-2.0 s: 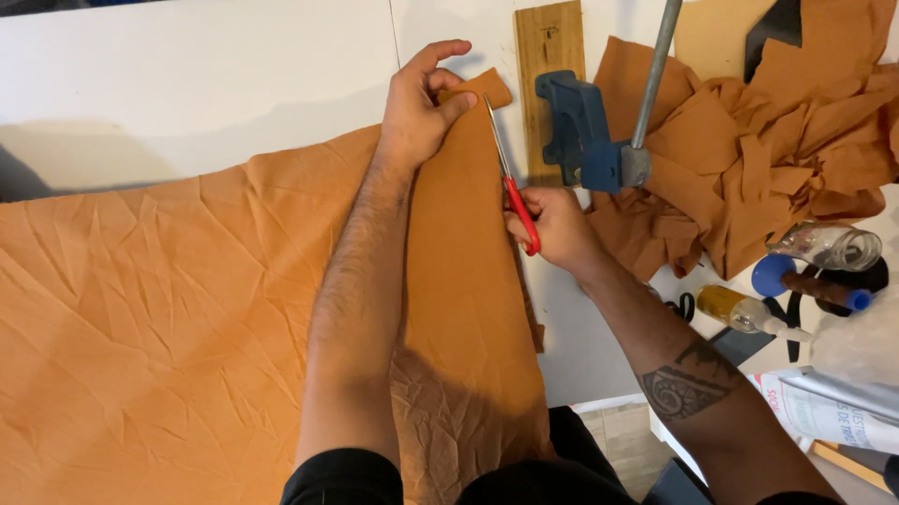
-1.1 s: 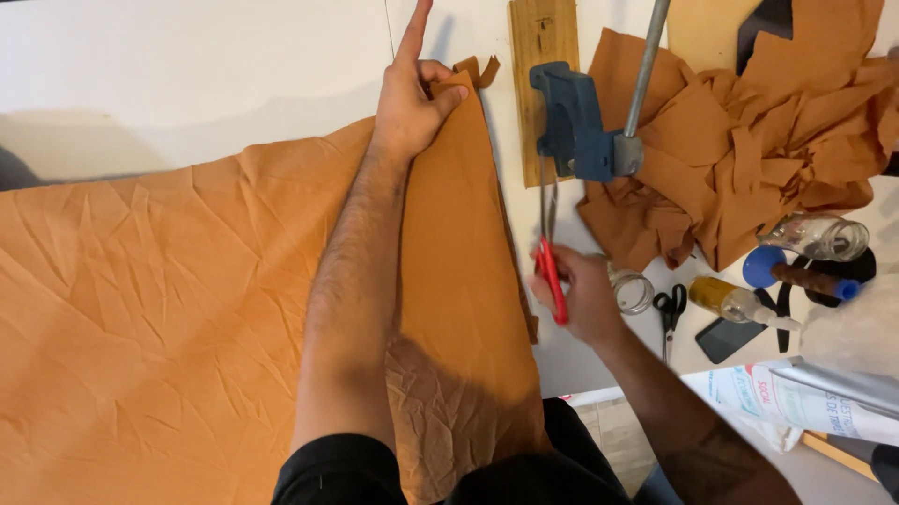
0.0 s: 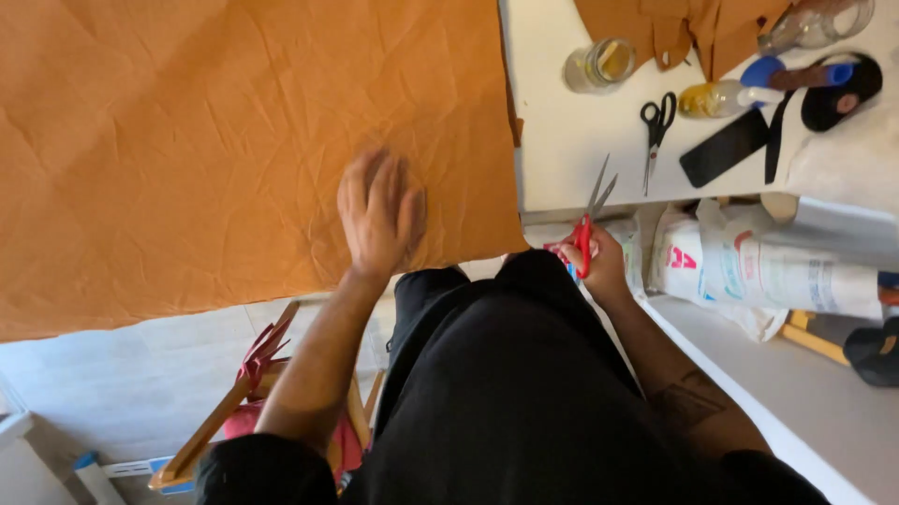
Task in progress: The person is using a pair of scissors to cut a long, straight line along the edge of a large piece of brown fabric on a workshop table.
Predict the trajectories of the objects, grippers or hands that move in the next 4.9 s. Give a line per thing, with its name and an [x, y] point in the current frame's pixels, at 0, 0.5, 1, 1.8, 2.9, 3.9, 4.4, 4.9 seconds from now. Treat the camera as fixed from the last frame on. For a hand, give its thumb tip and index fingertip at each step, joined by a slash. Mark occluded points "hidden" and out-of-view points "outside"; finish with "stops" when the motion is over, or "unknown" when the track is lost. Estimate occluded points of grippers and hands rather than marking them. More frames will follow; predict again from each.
red-handled scissors: [587, 223] [534, 219] [540, 215] [542, 196] [535, 74] [555, 154] [220, 120] [36, 265]
large orange-brown fabric: [225, 140] [235, 204] [256, 214] [353, 152] [350, 112] [167, 144] [81, 155] outside
left hand: [417, 196]/[398, 167] [480, 277]/[452, 269] [501, 257]/[492, 249] [517, 259]/[510, 255] [495, 262]/[481, 254] [240, 293]/[246, 293] [128, 322]/[128, 317] outside
right hand: [561, 251]/[572, 227] [514, 246]/[520, 225] [519, 245]/[530, 233] [542, 232]/[540, 213] [509, 111]/[524, 89] [503, 144]/[514, 130] [222, 149]/[211, 114] [55, 284]/[35, 259]

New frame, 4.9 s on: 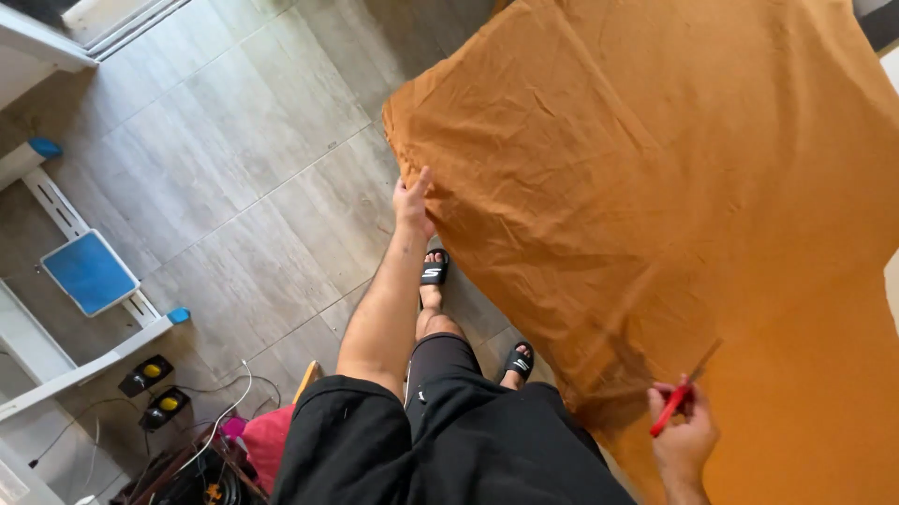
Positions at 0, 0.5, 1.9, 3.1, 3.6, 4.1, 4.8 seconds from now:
red-handled scissors: [684, 390] [582, 354] outside outside outside outside outside
large orange-brown fabric: [688, 203] [677, 235] [692, 332] [704, 325] [685, 254] [673, 245] [698, 355]
left hand: [427, 166]/[421, 167] [378, 137]/[370, 125] [497, 302]/[482, 281] [459, 221]/[449, 208] [376, 138]/[367, 143] [388, 152]/[383, 153] [511, 318]/[502, 309]
right hand: [655, 391]/[678, 379] [561, 366]/[580, 349] outside outside unknown

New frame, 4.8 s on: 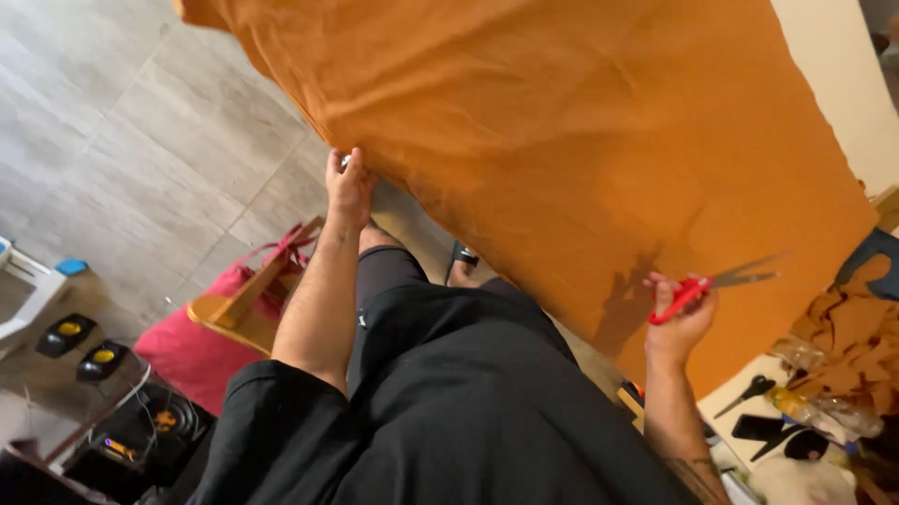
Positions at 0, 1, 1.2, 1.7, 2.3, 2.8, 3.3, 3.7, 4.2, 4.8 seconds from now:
red-handled scissors: [704, 286] [766, 484] [772, 473] [749, 429] [730, 443] [694, 441] [679, 436] stops
large orange-brown fabric: [576, 133] [643, 321] [656, 328] [699, 334] [703, 345] [698, 365] [698, 378] stops
left hand: [357, 150]/[350, 145] [616, 380]/[606, 362] [632, 394]/[624, 377] [647, 405]/[634, 397] [649, 407]/[634, 397] [660, 418]/[646, 410] [663, 425]/[650, 417] stops
right hand: [664, 282]/[693, 279] [729, 489]/[741, 471] [739, 487]/[747, 464] [739, 459]/[735, 434] [735, 468]/[722, 444] [702, 468]/[692, 449] [683, 460]/[677, 448] stops

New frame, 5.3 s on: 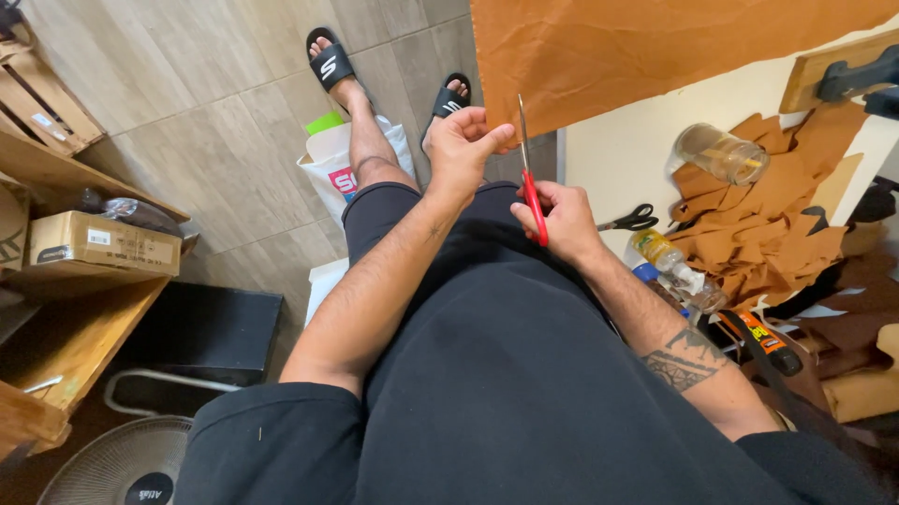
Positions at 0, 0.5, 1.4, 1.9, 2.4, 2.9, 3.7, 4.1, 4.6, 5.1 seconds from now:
red-handled scissors: [528, 173] [526, 173] [526, 174] [524, 147] [522, 146] [524, 129] [522, 118] [520, 107] [518, 76] [518, 69]
large orange-brown fabric: [625, 49] [638, 26] [639, 33] [651, 24] [649, 22] [659, 16] outside outside outside outside
left hand: [517, 125]/[505, 113] [516, 126]/[503, 114] [516, 127]/[500, 118] [511, 120]/[492, 111] [514, 127]/[498, 116] [515, 134]/[502, 120] [505, 37]/[488, 13] [503, 40]/[478, 16] stops
right hand: [516, 210]/[516, 199] [516, 210]/[516, 198] [516, 206]/[518, 201] [510, 188]/[512, 181] [510, 182]/[514, 176] [511, 167]/[514, 166] [508, 157]/[512, 159] [510, 148]/[517, 160] [504, 119]/[510, 129] [504, 115]/[510, 125]

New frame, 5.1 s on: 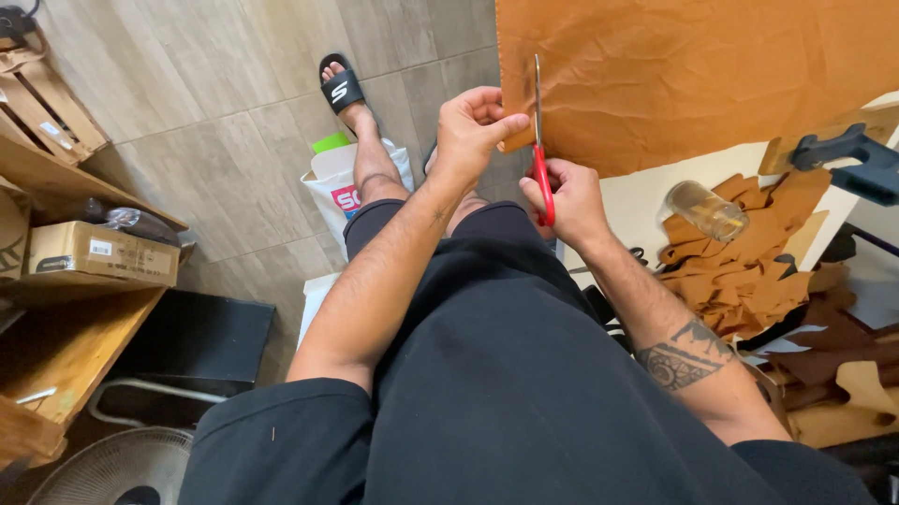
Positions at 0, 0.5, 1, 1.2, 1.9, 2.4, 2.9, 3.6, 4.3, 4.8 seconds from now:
red-handled scissors: [539, 144] [539, 130] [540, 114] [539, 114] [538, 77] [537, 78] [535, 46] [534, 54] [535, 21] outside
large orange-brown fabric: [674, 77] [678, 70] [686, 59] [688, 48] [693, 26] [699, 18] [700, 7] outside outside outside
left hand: [527, 119]/[505, 93] [526, 121]/[508, 97] [528, 122]/[512, 98] [526, 85]/[528, 59] [523, 15]/outside [523, 18]/[499, 2] [521, 20]/[503, 4] outside outside outside
right hand: [524, 182]/[530, 191] [524, 171]/[526, 177] [523, 154]/[528, 163] [525, 154]/[529, 162] [522, 125]/[525, 134] [522, 124]/[528, 135] [522, 92]/[539, 111] [521, 96]/[522, 103] [519, 68]/[521, 71] [512, 26]/[516, 37]

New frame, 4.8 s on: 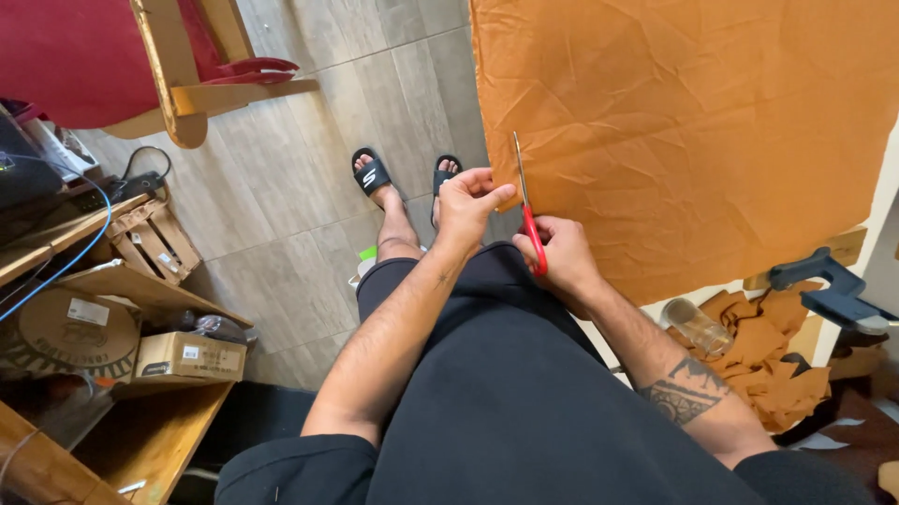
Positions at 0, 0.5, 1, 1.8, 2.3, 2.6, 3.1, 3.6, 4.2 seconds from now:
red-handled scissors: [527, 206] [524, 190] [524, 187] [521, 169] [515, 139] [513, 140] [509, 112] [513, 119] [510, 86]
large orange-brown fabric: [681, 137] [683, 128] [689, 116] [680, 107] [683, 100] [680, 95] [682, 93] [690, 67] [688, 30]
left hand: [512, 189]/[496, 175] [512, 192]/[495, 179] [518, 180]/[507, 158] [514, 118]/[503, 103] [508, 122]/[497, 105] [509, 123]/[497, 107] [504, 124]/[494, 107] [494, 21]/[488, 12] [494, 34]/[475, 20]
right hand: [512, 241]/[516, 244] [513, 224]/[517, 225] [516, 219]/[520, 223] [510, 202]/[514, 206] [502, 177]/[508, 184] [501, 175]/[508, 185] [499, 150]/[509, 164] [506, 151]/[509, 156] [494, 126]/[498, 131]

